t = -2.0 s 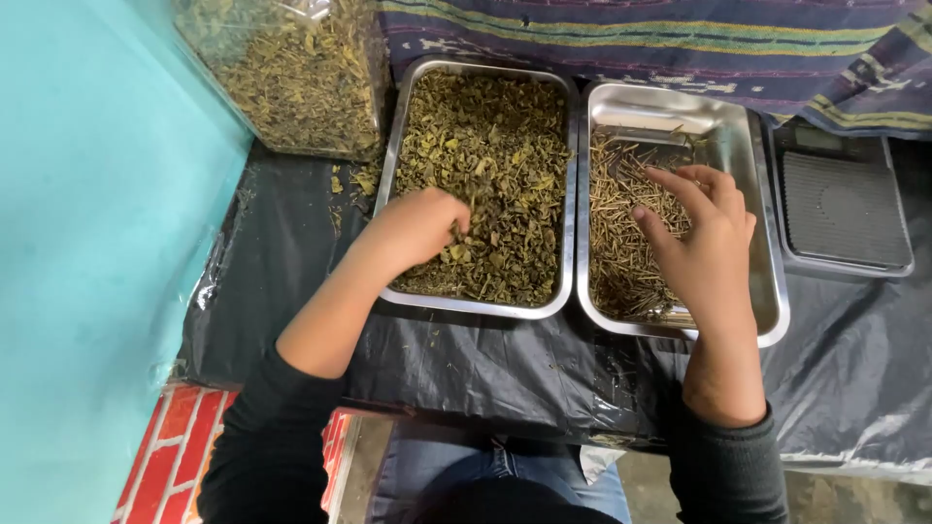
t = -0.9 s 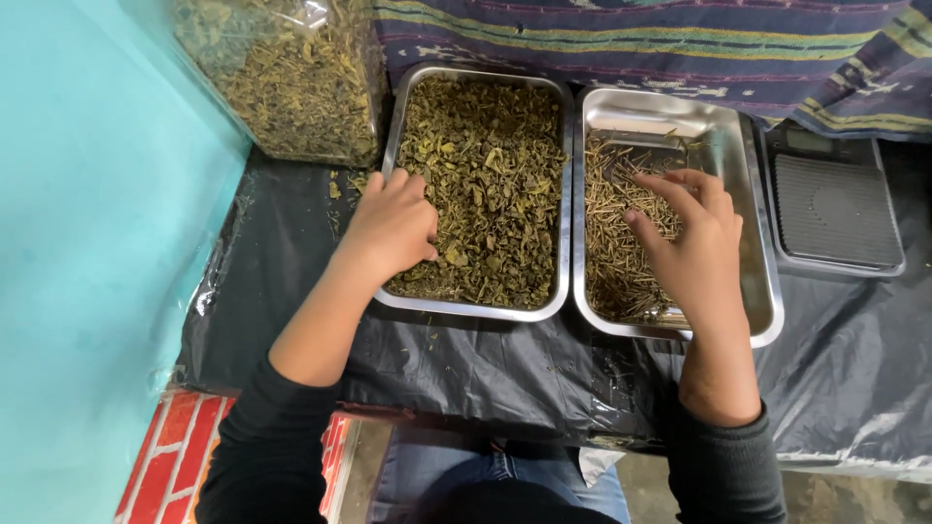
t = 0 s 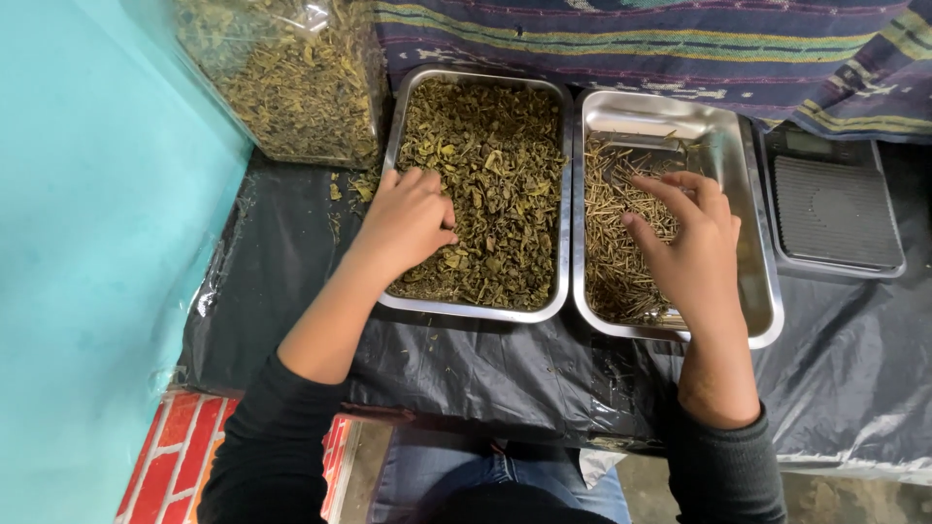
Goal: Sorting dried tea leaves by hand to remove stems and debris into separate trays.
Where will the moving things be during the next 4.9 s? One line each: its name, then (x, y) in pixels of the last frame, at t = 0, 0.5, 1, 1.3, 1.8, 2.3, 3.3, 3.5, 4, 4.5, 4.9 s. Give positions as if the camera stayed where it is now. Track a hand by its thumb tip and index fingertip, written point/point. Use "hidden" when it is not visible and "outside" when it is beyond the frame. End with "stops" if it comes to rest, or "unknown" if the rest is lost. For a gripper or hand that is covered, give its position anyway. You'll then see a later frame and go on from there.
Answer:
thin dried tea stem: hidden hidden hidden (468, 227) (484, 221) (560, 226) hidden hidden hidden hidden hidden
thin dried tea stem: hidden hidden hidden hidden hidden hidden hidden hidden (514, 273) (536, 271) hidden
left hand: (453, 239)/(450, 231) (446, 219)/(446, 216) (461, 238)/(462, 236) (461, 225)/(468, 221) (472, 218)/(484, 221) (502, 220)/(516, 214) (444, 274)/(448, 280) (445, 271)/(447, 274) (517, 281)/(516, 276) (532, 285)/(523, 279) (451, 283)/(430, 285)
right hand: (624, 220)/(635, 181) (626, 218)/(635, 182) (621, 219)/(630, 182) (619, 218)/(629, 183) (614, 219)/(622, 185) (563, 237)/(565, 223) (641, 206)/(668, 176) (637, 206)/(665, 175) (517, 276)/(517, 263) (548, 268)/(539, 272) (680, 193)/(692, 162)

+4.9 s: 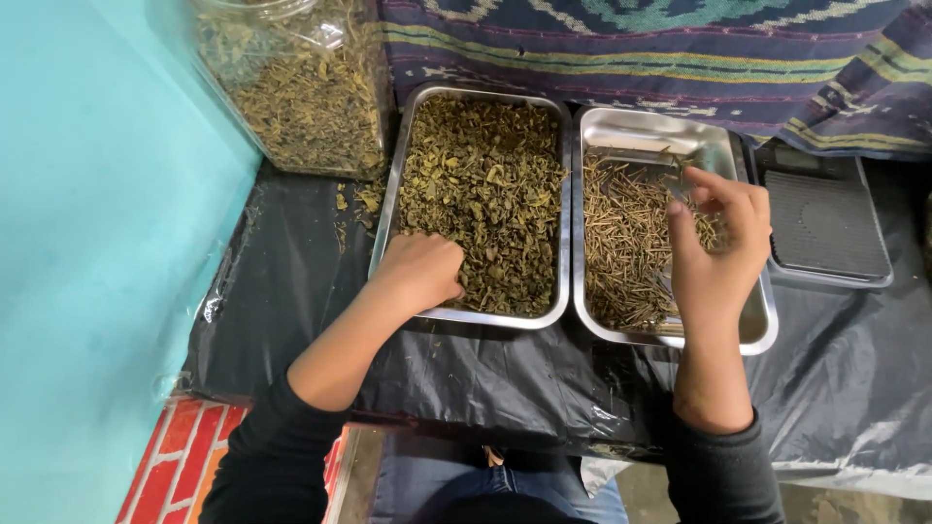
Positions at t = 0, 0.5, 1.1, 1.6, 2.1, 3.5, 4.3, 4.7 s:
thin dried tea stem: hidden (466, 259) (490, 264) hidden hidden hidden hidden hidden
left hand: (456, 291)/(435, 292) (463, 266)/(454, 275) (492, 259)/(485, 272) (469, 200)/(474, 174) (487, 251)/(518, 190) (486, 247)/(498, 235) (503, 241)/(499, 245) (524, 257)/(512, 259)
right hand: (679, 203)/(689, 173) (655, 207)/(670, 178) (533, 272)/(527, 246) (632, 231)/(657, 205) (641, 222)/(670, 186) (565, 256)/(568, 225) (583, 240)/(589, 213) (550, 259)/(552, 238)

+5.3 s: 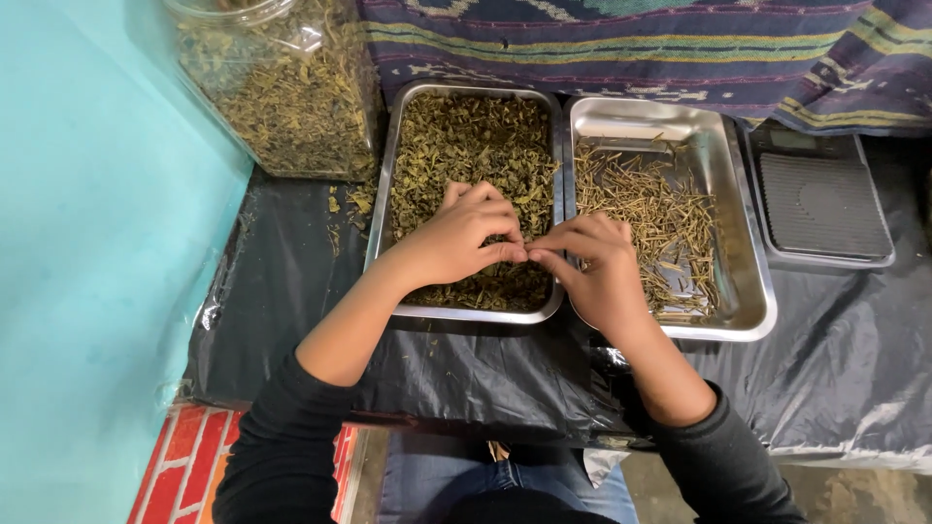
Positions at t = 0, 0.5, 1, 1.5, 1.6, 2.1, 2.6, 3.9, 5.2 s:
thin dried tea stem: hidden hidden (518, 253) (546, 237) (590, 219) hidden hidden hidden hidden
left hand: (529, 257)/(504, 255) (517, 274)/(511, 267) (520, 257)/(506, 259) (511, 235)/(502, 238) (496, 206)/(495, 205) (482, 287)/(513, 248) (494, 256)/(497, 198) (444, 198)/(460, 196) (485, 214)/(492, 197)
right hand: (532, 257)/(535, 250) (642, 198)/(683, 155) (546, 247)/(549, 230) (564, 232)/(564, 231) (596, 215)/(598, 215) (603, 216)/(602, 215) (825, 183)/(842, 179) (799, 186)/(805, 189) (670, 195)/(664, 190)

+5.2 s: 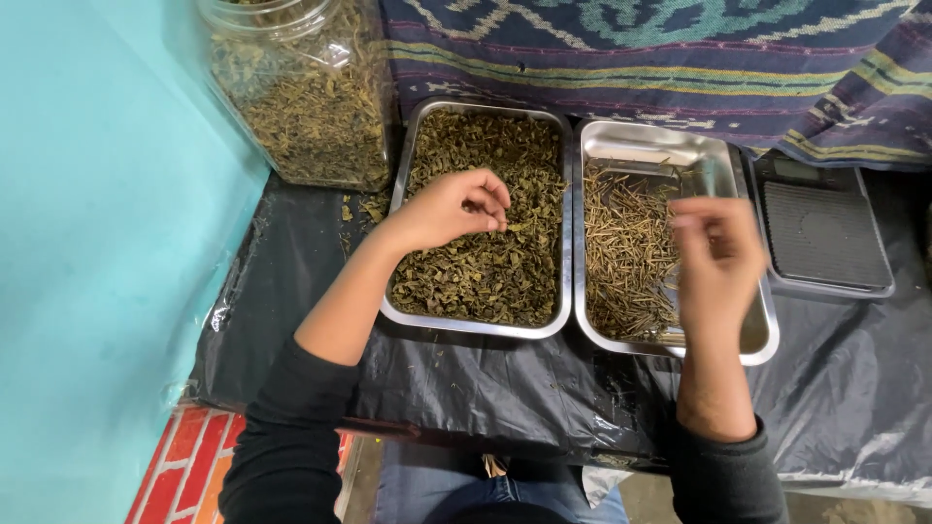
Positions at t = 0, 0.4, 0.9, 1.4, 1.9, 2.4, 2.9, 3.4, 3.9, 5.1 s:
thin dried tea stem: (505, 226) (545, 261) (604, 229) hidden hidden hidden hidden hidden hidden hidden
left hand: (500, 227)/(507, 211) (545, 260)/(550, 235) (533, 289)/(530, 281) (531, 268)/(522, 269) (528, 300)/(517, 299) (522, 294)/(516, 294) (537, 259)/(522, 262) (548, 263)/(527, 259) (481, 280)/(486, 254) (488, 193)/(503, 200)
right hand: (681, 216)/(676, 211) (543, 265)/(546, 255) (604, 233)/(607, 223) (543, 276)/(548, 258) (641, 225)/(644, 241) (641, 222)/(656, 240) (544, 267)/(550, 261) (545, 268)/(550, 276) (641, 225)/(672, 221) (622, 234)/(644, 219)

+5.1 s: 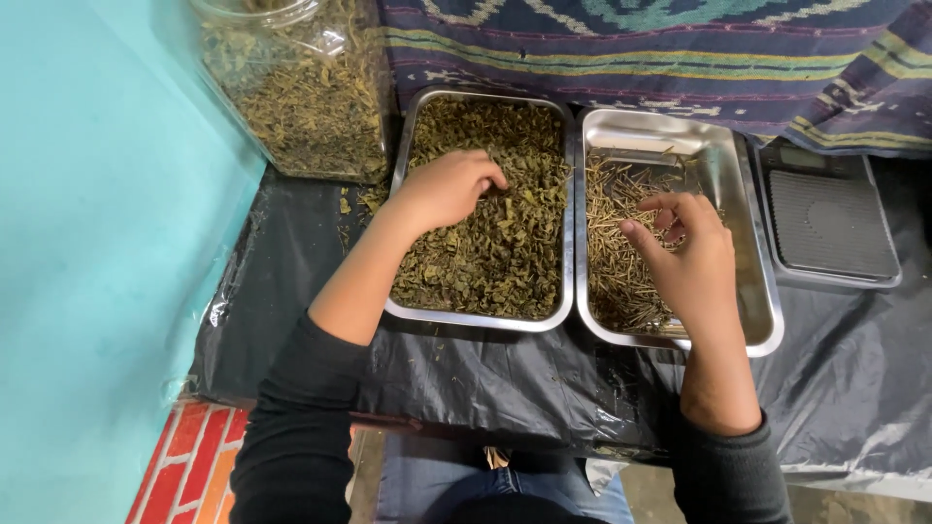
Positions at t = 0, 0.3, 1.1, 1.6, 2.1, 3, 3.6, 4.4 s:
left hand: (484, 185)/(499, 192) (468, 193)/(476, 194) (538, 239)/(535, 240) (452, 156)/(462, 141) (469, 173)/(467, 171) (462, 198)/(462, 197) (476, 196)/(470, 197) (469, 227)/(461, 229)
right hand: (621, 226)/(644, 210) (623, 226)/(643, 209) (531, 275)/(535, 256) (645, 213)/(672, 171) (622, 220)/(647, 179) (609, 224)/(630, 186) (608, 225)/(627, 188) (598, 229)/(615, 191)

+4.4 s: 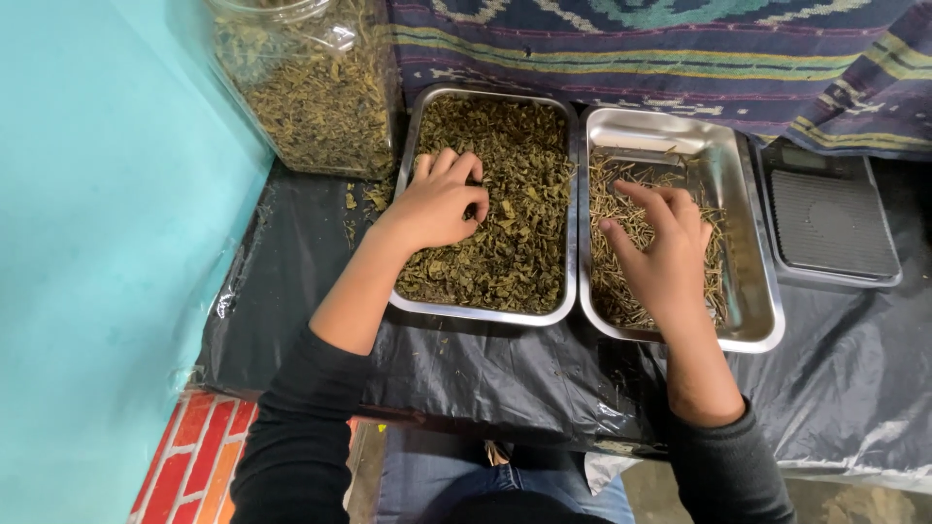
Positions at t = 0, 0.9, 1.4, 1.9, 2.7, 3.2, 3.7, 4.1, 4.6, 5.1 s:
thin dried tea stem: hidden hidden hidden hidden hidden hidden hidden hidden (486, 245) (500, 229)
left hand: (475, 222)/(468, 224) (534, 261)/(516, 256) (466, 256)/(440, 257) (485, 249)/(480, 252) (488, 229)/(495, 229) (469, 240)/(468, 234) (468, 246)/(472, 250) (472, 251)/(476, 257) (483, 247)/(477, 249) (492, 231)/(499, 236)
right hand: (603, 224)/(620, 187) (577, 245)/(580, 246) (656, 204)/(679, 183) (638, 206)/(659, 183) (620, 222)/(616, 210) (645, 210)/(681, 171) (641, 212)/(676, 172) (636, 215)/(673, 172) (636, 213)/(670, 173) (628, 216)/(659, 176)

